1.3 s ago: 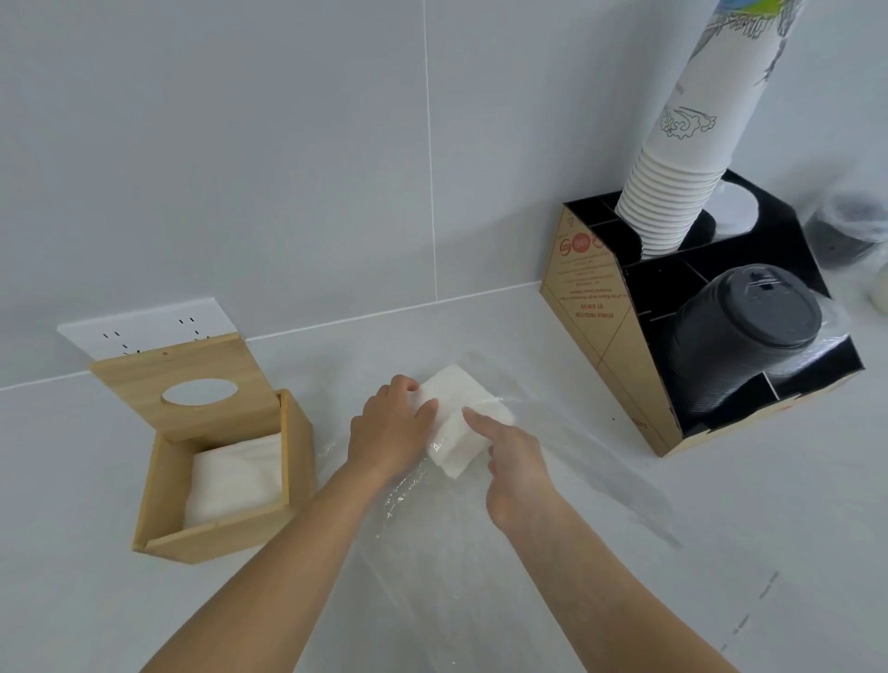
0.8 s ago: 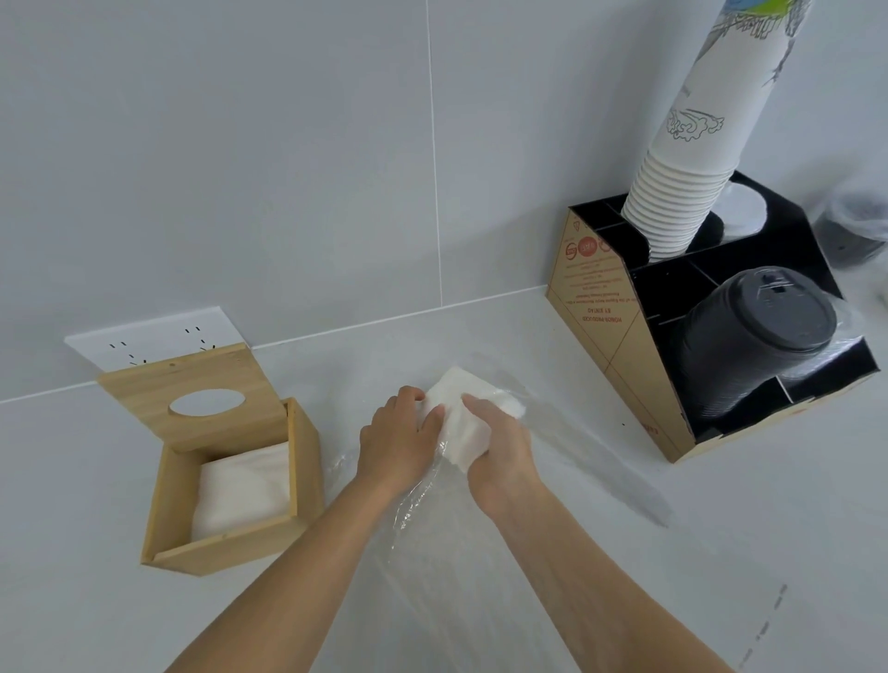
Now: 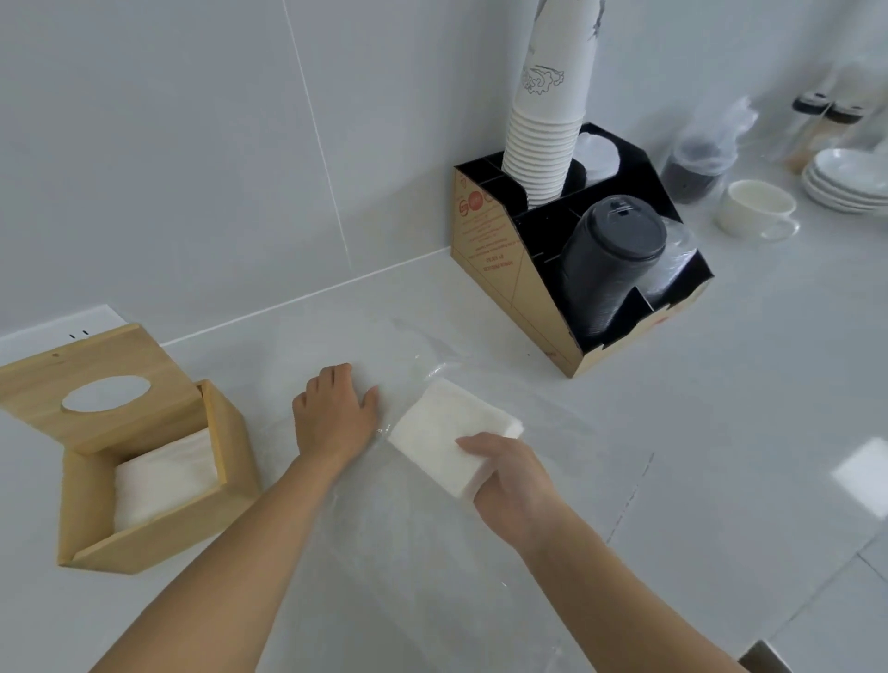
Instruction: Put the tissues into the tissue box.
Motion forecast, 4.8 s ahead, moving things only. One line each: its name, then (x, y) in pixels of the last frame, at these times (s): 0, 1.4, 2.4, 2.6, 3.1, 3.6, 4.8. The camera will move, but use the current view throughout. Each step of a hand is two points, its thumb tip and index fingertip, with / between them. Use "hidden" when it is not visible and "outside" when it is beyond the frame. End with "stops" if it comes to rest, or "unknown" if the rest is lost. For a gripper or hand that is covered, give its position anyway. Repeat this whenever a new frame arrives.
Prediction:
stack of white tissues: (454, 436) (713, 592) (133, 536) (106, 503) (101, 458) (114, 456) (131, 469)
clear plastic wrapping: (465, 493) (431, 475) (471, 450) stops
left hand: (368, 385)/(345, 367) (490, 440)/(460, 398) (113, 481)/(162, 462) (94, 473)/(126, 441) (71, 444)/(77, 432) (73, 453)/(89, 444) (97, 458)/(79, 443)
right hand: (453, 447)/(449, 417) (699, 612)/(701, 543) (157, 535)/(136, 492) (128, 500)/(95, 471) (139, 443)/(139, 424) (165, 425)/(186, 403) (178, 426)/(189, 384)

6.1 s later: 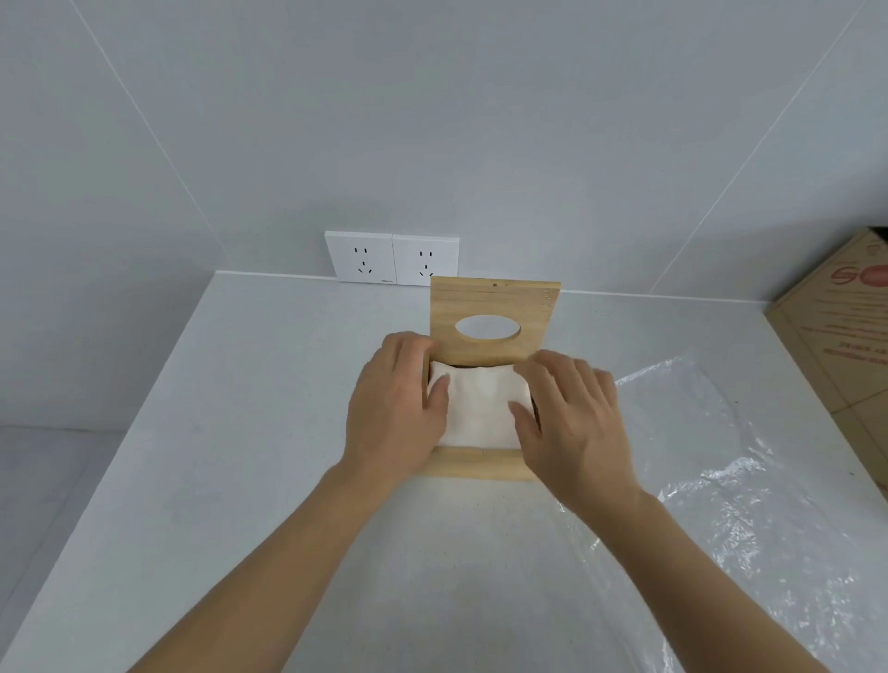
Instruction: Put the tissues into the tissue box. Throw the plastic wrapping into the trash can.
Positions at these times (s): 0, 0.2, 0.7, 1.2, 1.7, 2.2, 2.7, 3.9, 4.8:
wooden tissue box lid: (491, 322) (491, 322) (491, 322) (491, 322) (491, 322) (493, 337) (490, 378) (485, 394) (485, 395)
left hand: (442, 374)/(433, 344) (461, 412)/(458, 383) (441, 410)/(454, 392) (456, 427)/(459, 385) (423, 351)/(428, 353) (440, 349)/(456, 331) (446, 362)/(437, 349) (451, 404)/(453, 376) (743, 567)/(711, 464)
right hand: (528, 415)/(527, 382) (534, 433)/(523, 405) (523, 414)/(511, 395) (525, 410)/(508, 391) (545, 371)/(560, 364) (560, 333)/(532, 327) (526, 367)/(528, 345) (521, 404)/(543, 342) (791, 537)/(812, 464)

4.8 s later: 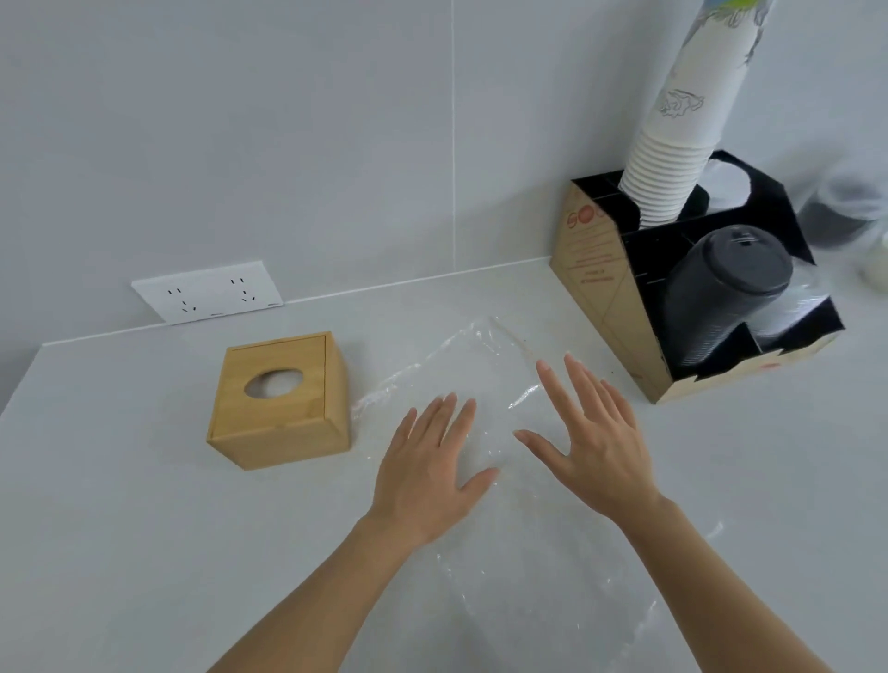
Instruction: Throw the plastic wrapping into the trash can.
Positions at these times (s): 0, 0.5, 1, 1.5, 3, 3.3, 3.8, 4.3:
clear plastic wrapping: (520, 479) (509, 470) (525, 464) (515, 523) outside outside outside outside
left hand: (496, 464)/(470, 391) (460, 433)/(473, 427) (493, 380)/(477, 363) (499, 437)/(490, 432) outside outside outside outside
right hand: (518, 427)/(541, 369) (547, 449)/(559, 388) (532, 453)/(538, 358) (490, 501)/(462, 473) outside outside outside outside

